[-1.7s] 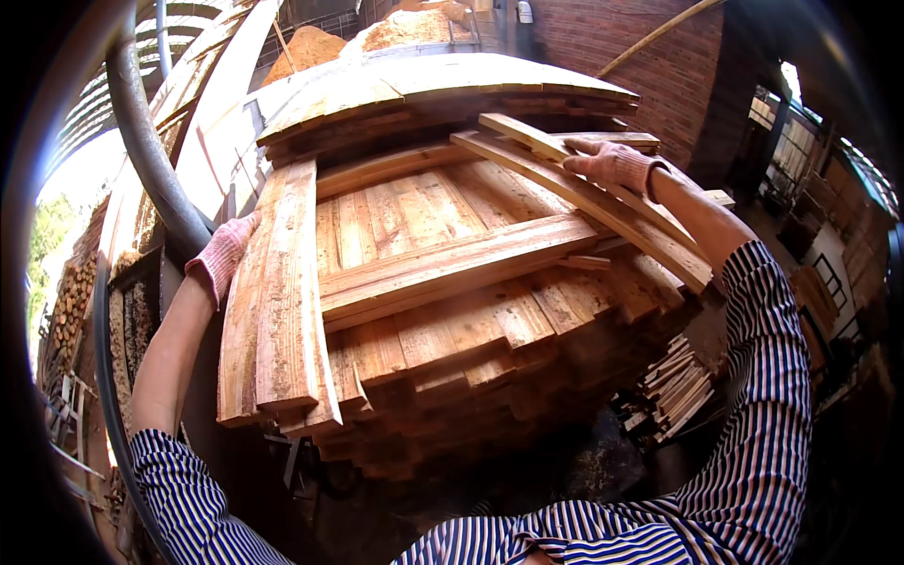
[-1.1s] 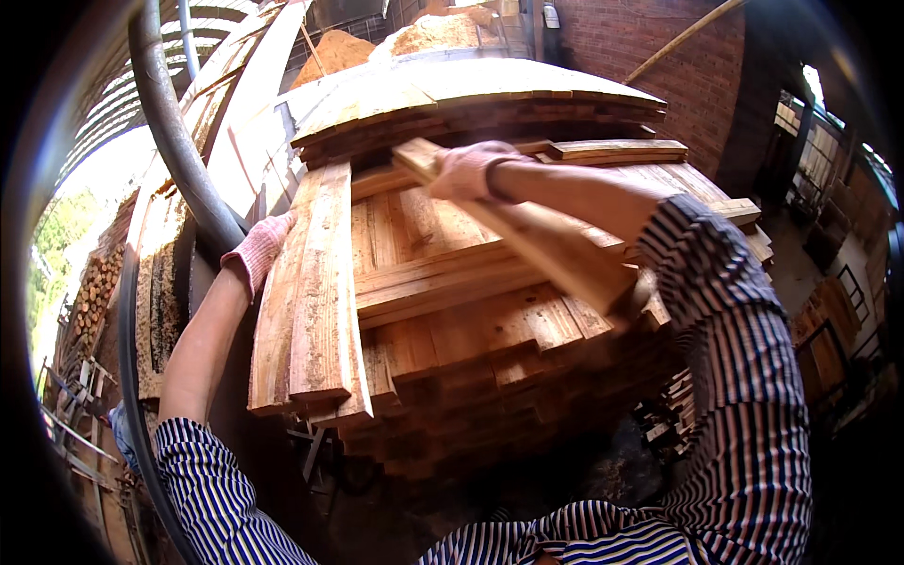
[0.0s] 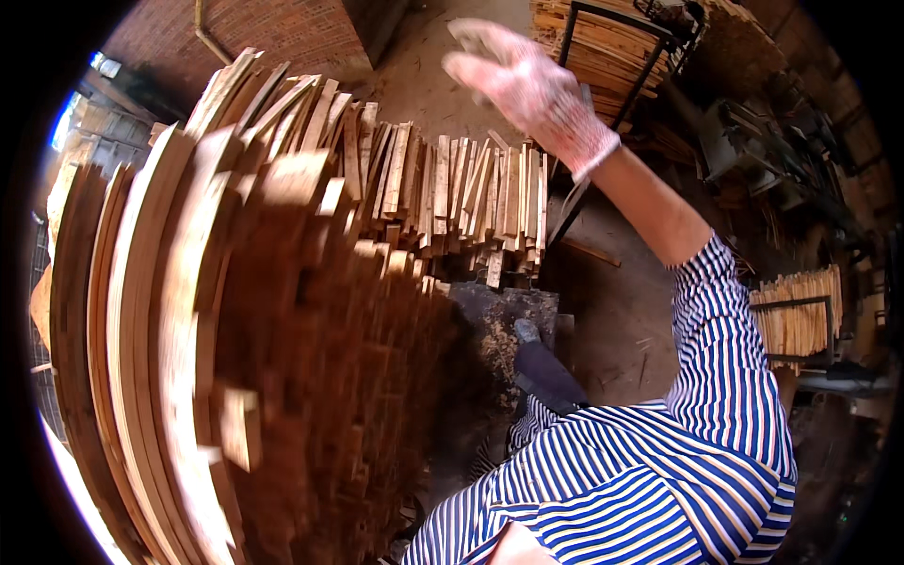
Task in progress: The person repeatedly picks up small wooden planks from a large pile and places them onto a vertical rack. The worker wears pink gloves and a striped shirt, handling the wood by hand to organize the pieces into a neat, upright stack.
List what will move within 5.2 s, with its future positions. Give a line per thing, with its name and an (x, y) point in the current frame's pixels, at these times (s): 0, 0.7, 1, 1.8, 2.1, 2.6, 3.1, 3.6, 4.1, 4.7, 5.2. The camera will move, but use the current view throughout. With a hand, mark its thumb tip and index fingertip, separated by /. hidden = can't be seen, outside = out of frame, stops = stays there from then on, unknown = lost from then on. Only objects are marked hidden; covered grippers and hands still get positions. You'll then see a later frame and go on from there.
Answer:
thin wooden slat: hidden hidden hidden (414, 233) (435, 187) (333, 112) (308, 137) (308, 127) (318, 129) (329, 134) hidden
bundle of wooden planks: hidden hidden hidden hidden hidden hidden (294, 142) (295, 129) (307, 130) (310, 133) (317, 126)
left hand: (338, 453)/(341, 447) (455, 218)/(455, 223) (404, 248)/(409, 251) (420, 234)/(425, 232) (489, 164)/(478, 180) (231, 187)/(230, 200) (283, 155)/(268, 167) (277, 121)/(273, 128) (296, 124)/(269, 125) (280, 114)/(259, 124) (310, 122)/(296, 136)
right hand: (446, 70)/(456, 42) (581, 144)/(594, 114) (589, 146)/(597, 116) (505, 148)/(502, 126) (437, 186)/(446, 196) (328, 108)/(330, 116) (304, 136)/(312, 132) (290, 127)/(323, 125) (299, 122)/(327, 124) (309, 125)/(325, 130) (334, 112)/(328, 116)

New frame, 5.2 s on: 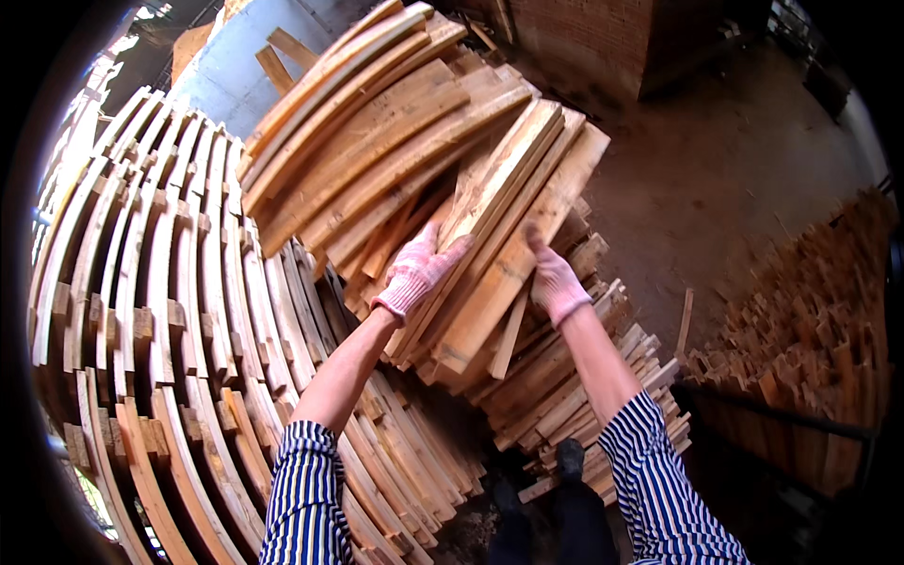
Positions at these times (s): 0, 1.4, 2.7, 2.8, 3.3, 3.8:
bundle of wooden planks: (494, 240) (518, 545) hidden hidden hidden hidden
left hand: (481, 237)/(451, 220) outside/(433, 560) unknown
right hand: (540, 237)/(530, 223) outside/(617, 526) unknown

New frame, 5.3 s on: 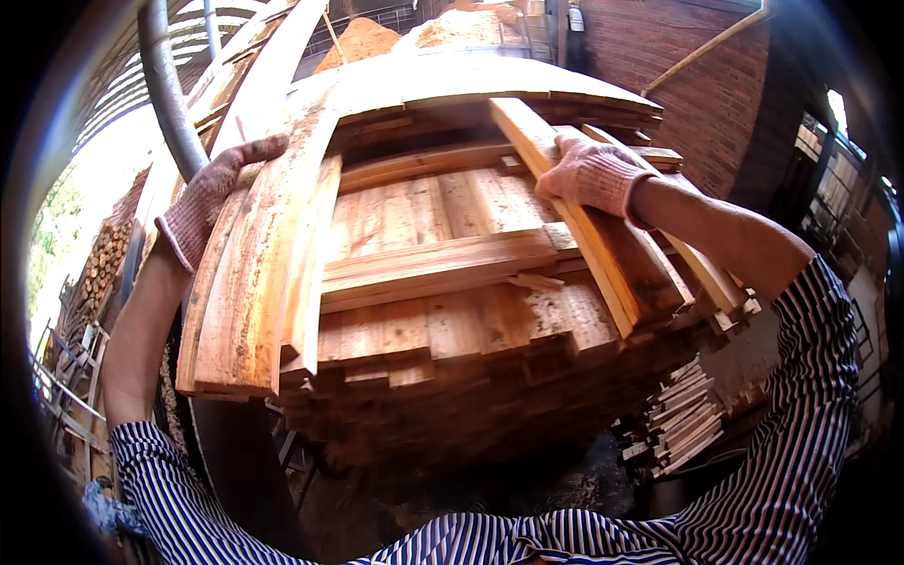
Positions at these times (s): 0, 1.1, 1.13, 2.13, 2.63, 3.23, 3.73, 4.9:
few flat wooden boards: (268, 240) (343, 255) (341, 252) (315, 259) stops
short wooden plank: hidden (622, 219) (622, 219) (622, 219) (637, 230) (671, 168) (421, 239) (421, 239)
short wooden plank: hidden hidden hidden hidden hidden hidden (664, 209) (707, 192)
left hand: (286, 143)/(301, 159) (301, 171)/(329, 178) (299, 166)/(329, 173) (259, 213)/(271, 228) (260, 220)/(270, 233) (244, 229)/(254, 247) (260, 222)/(274, 236) (255, 223)/(266, 239)
right hand: (550, 196)/(556, 167) (371, 192)/(393, 192) (364, 184)/(389, 188) (560, 161)/(568, 152) (592, 203)/(594, 175) (619, 151)/(615, 129) (442, 158)/(447, 162) (657, 170)/(635, 131)

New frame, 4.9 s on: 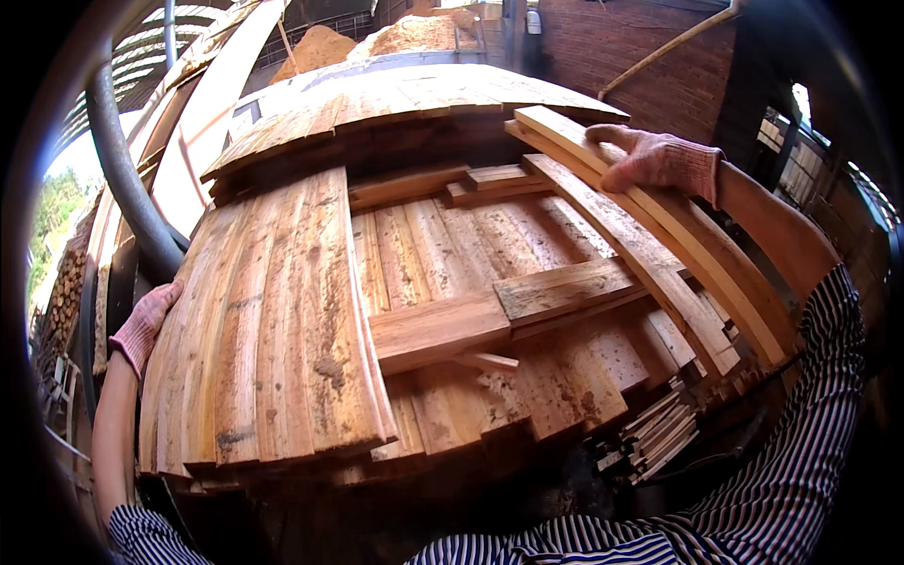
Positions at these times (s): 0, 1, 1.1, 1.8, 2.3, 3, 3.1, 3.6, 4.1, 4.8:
bundle of wooden planks: hidden hidden hidden hidden hidden hidden hidden (623, 346) (618, 347) (634, 370)
short wooden plank: (664, 212) (390, 304) (392, 304) (387, 301) hidden hidden hidden hidden hidden hidden
narrow wooden plank: (636, 257) (636, 257) (636, 257) (492, 283) (465, 303) hidden hidden hidden hidden hidden
left hand: (175, 281)/(189, 294) (177, 267)/(197, 272) (180, 267)/(200, 272) (166, 268)/(180, 272) (420, 484)/(427, 487) (628, 444)/(621, 443) (645, 417)/(631, 426) (585, 337)/(580, 355) (601, 359)/(591, 355) (631, 374)/(621, 381)
right hand: (604, 192)/(577, 145) (360, 236)/(366, 230) (362, 234)/(370, 231) (395, 191)/(398, 180) (607, 181)/(593, 181) (703, 372)/(697, 376) (688, 401)/(682, 405) (634, 425)/(629, 428) (621, 361)/(607, 365) (635, 385)/(629, 393)

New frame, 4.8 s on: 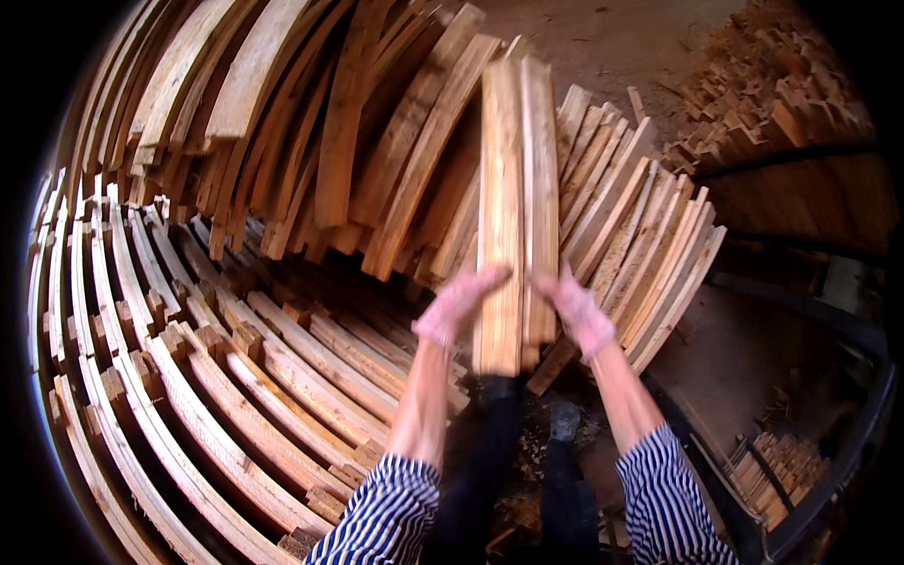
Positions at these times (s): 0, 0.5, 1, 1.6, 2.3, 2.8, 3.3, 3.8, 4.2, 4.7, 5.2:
bundle of wooden planks: (516, 219) (531, 336) (560, 437) hidden hidden hidden hidden hidden hidden hidden hidden
left hand: (497, 263)/(497, 258) (483, 347)/(514, 338) (507, 496)/(527, 446) unknown
right hand: (526, 288)/(541, 257) (579, 369)/(574, 349) (601, 453)/(598, 380) unknown

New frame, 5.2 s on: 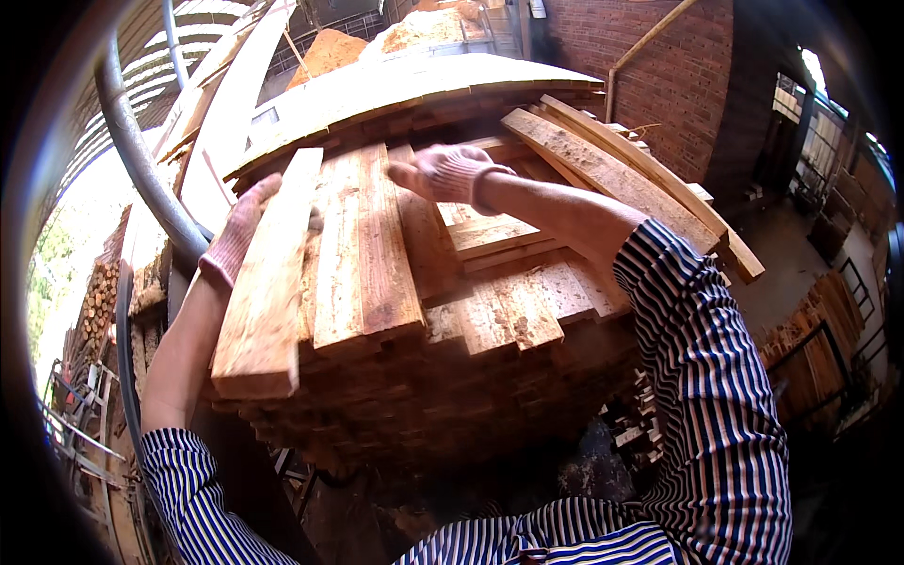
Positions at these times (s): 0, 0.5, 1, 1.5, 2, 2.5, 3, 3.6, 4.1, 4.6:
thick pale wooden plank: (271, 268) (338, 245) (456, 214) (434, 225) stops
brown wooden plank: (427, 226) (463, 237) (471, 235) (478, 234) (468, 216) (463, 212) hidden hidden hidden hidden
wide wooden plank: (610, 177) (610, 177) (610, 177) (610, 177) (610, 177) (537, 208) (487, 218) stops
thick brown wooden plank: hidden hidden hidden hidden hidden hidden (631, 156) (669, 188) (683, 175) (528, 209)
left hand: (277, 178)/(308, 193) (328, 153)/(365, 171) (394, 92)/(436, 118) (387, 204)/(377, 184) (387, 203)/(379, 183) (382, 202)/(375, 181) (386, 202)/(380, 181) (361, 209)/(361, 188) (374, 205)/(370, 186) (380, 199)/(374, 182)
right hand: (380, 173)/(399, 180) (418, 189)/(431, 179) (415, 128)/(428, 158) (441, 180)/(451, 177) (450, 162)/(457, 154) (474, 164)/(480, 155) (603, 154)/(619, 135) (640, 162)/(636, 149) (657, 167)/(653, 156) (492, 181)/(481, 165)

